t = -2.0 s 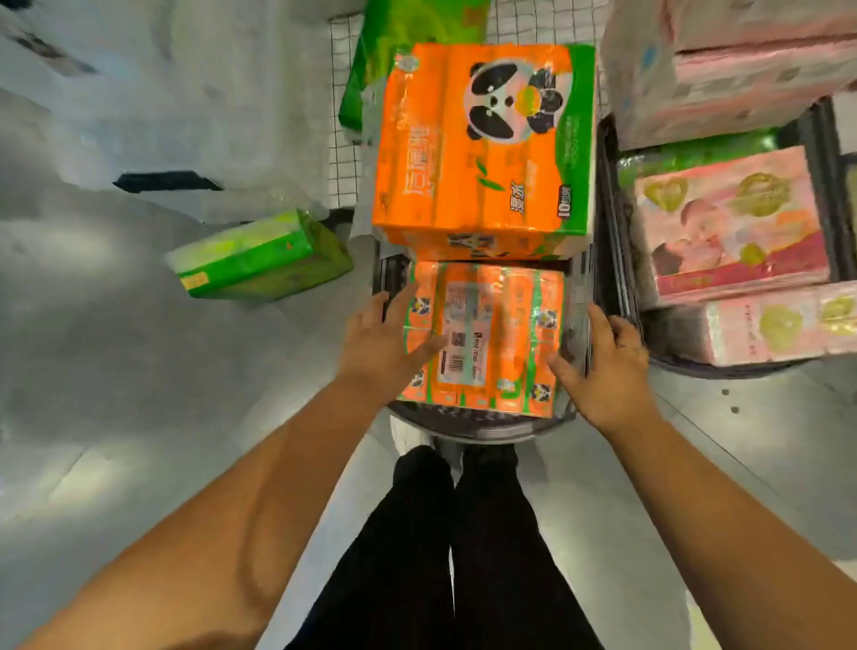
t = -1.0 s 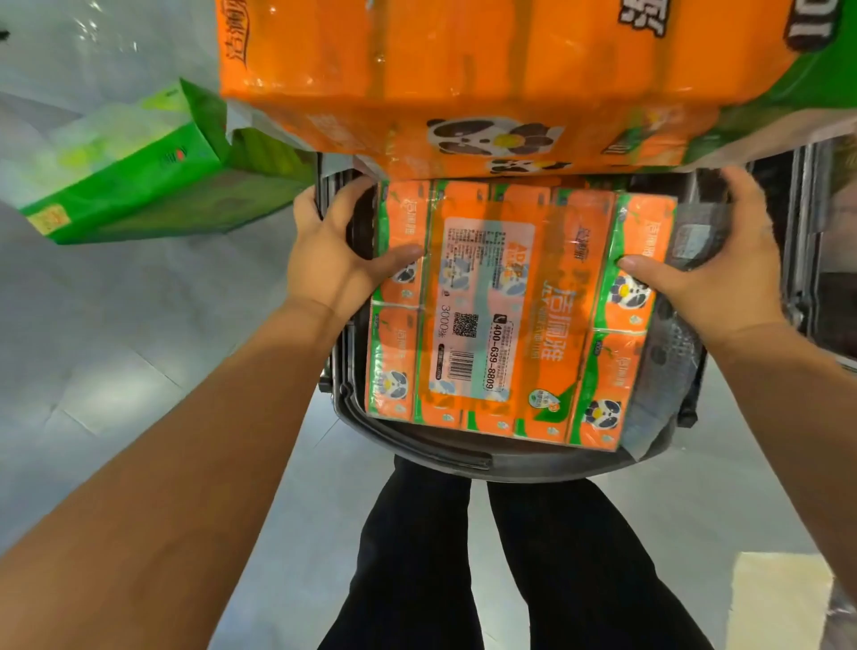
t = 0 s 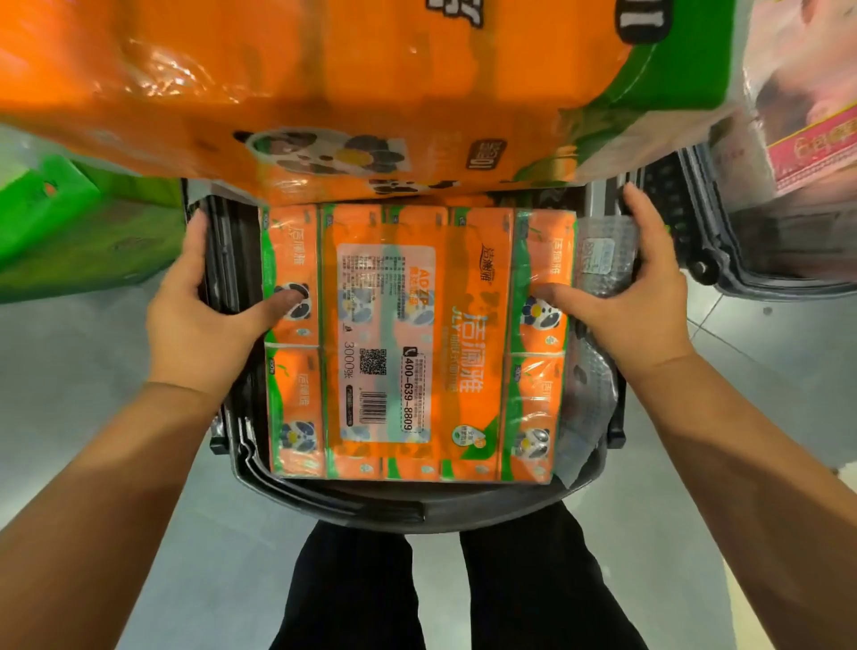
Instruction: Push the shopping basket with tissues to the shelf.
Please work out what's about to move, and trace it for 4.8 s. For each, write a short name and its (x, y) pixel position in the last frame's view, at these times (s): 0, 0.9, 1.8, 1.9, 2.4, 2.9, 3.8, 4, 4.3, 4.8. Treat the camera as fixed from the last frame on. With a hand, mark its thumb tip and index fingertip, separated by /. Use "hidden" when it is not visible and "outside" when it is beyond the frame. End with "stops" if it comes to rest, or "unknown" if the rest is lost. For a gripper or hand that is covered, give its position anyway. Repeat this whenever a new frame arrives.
black shopping basket with orange tissue packs: (418, 248) hidden hidden hidden outside outside outside outside outside outside

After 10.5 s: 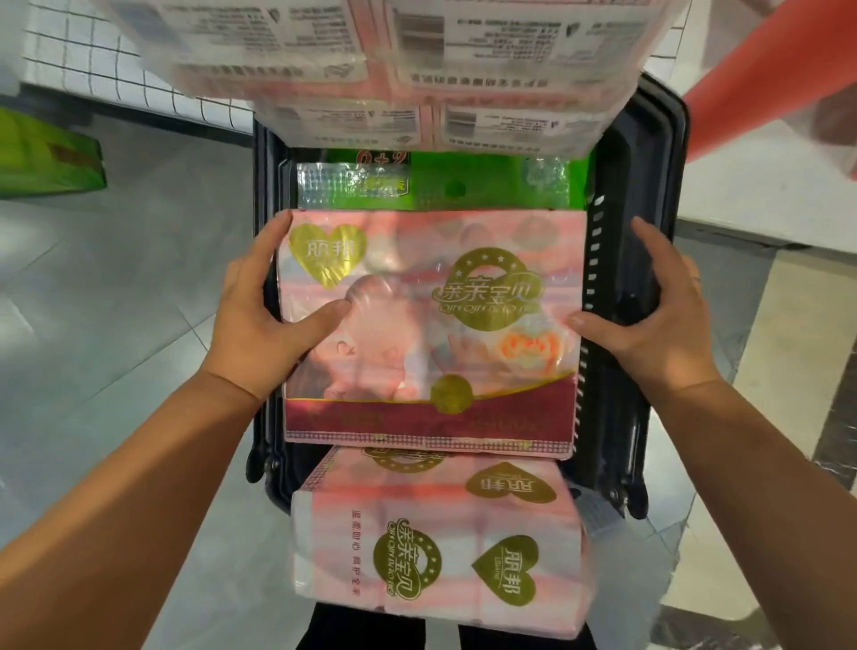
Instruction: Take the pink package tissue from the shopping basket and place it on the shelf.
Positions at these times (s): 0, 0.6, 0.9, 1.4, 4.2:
black shopping basket with pink tissue packs: (462, 288) (452, 324) (388, 351) outside hidden
pink baby-print tissue pack: (395, 43) outside hidden hidden hidden
left hand: (340, 301)/(287, 214) (255, 388)/(172, 274) outside unknown
right hand: (566, 317)/(630, 216) (558, 401)/(637, 247) (473, 496)/(623, 236) unknown

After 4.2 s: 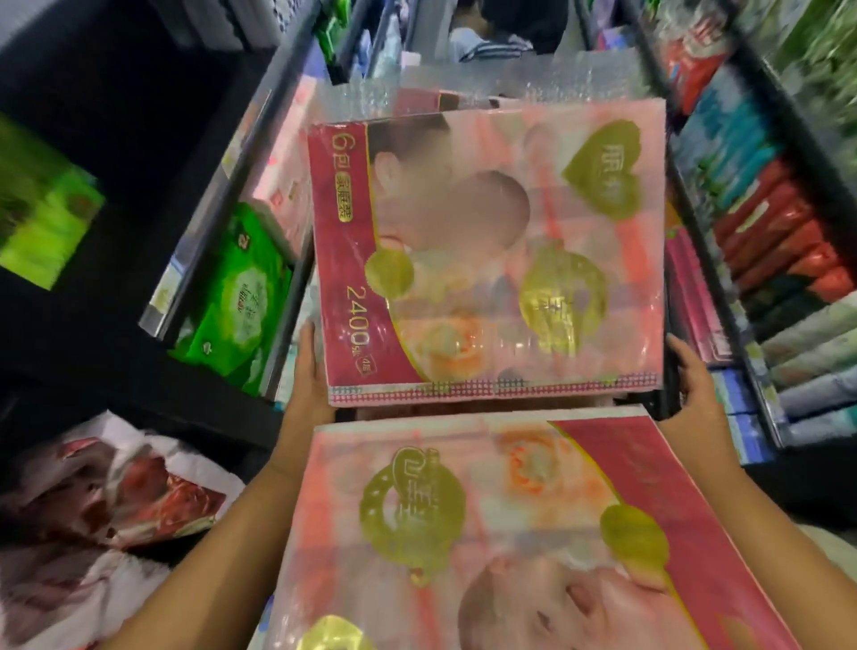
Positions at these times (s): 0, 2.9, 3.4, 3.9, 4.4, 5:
black shopping basket with pink tissue packs: hidden (537, 156) (533, 189) (535, 170) stops
pink baby-print tissue pack: hidden (541, 150) (533, 190) (535, 165) stops
pink baby-print tissue pack: hidden (536, 95) (532, 134) (538, 115) stops

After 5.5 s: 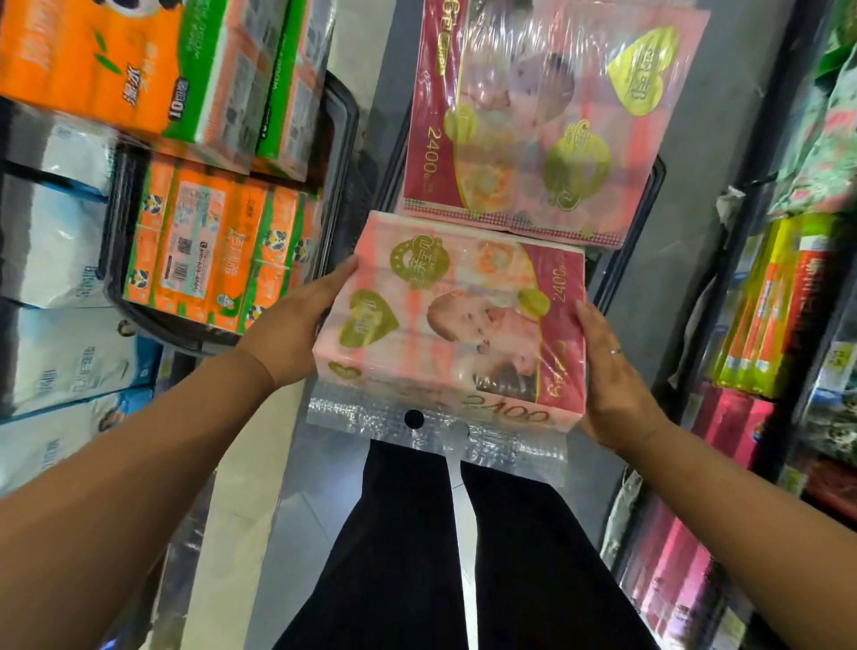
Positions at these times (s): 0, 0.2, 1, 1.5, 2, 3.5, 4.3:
pink baby-print tissue pack: (455, 322) (459, 308) (347, 278) hidden hidden hidden hidden
left hand: (349, 353)/(357, 252) (346, 325)/(356, 275) (137, 220)/(165, 204) unknown
right hand: (539, 394)/(574, 298) (546, 373)/(594, 284) (493, 273)/(562, 125) unknown

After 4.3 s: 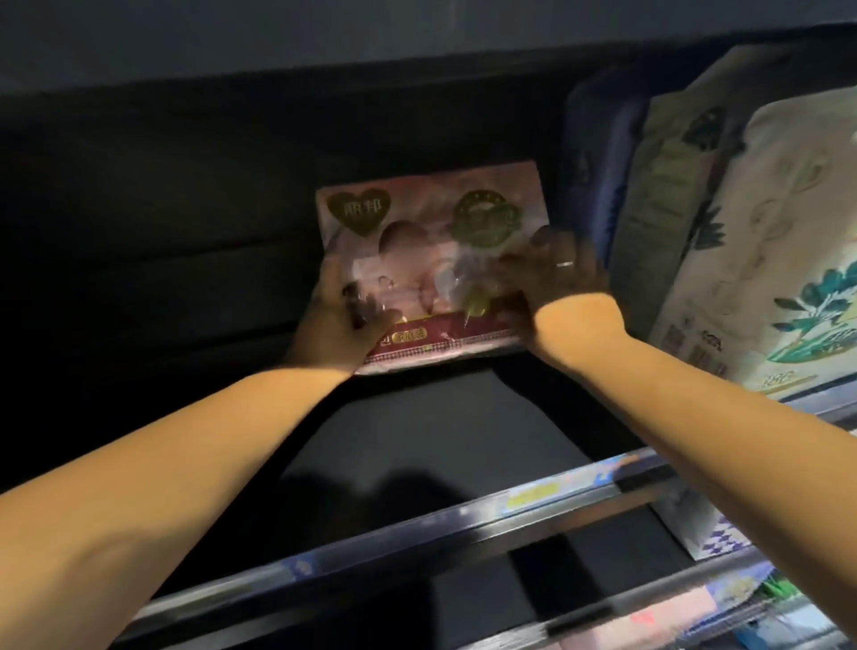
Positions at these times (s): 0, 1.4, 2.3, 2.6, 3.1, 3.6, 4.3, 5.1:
pink baby-print tissue pack: (435, 265) (459, 241) (502, 327) (502, 327) hidden hidden hidden hidden
left hand: (396, 308)/(355, 240) (409, 345)/(410, 265) outside/(694, 611) outside unknown
right hand: (500, 317)/(504, 274) (471, 333)/(468, 284) outside/(792, 629) outside unknown

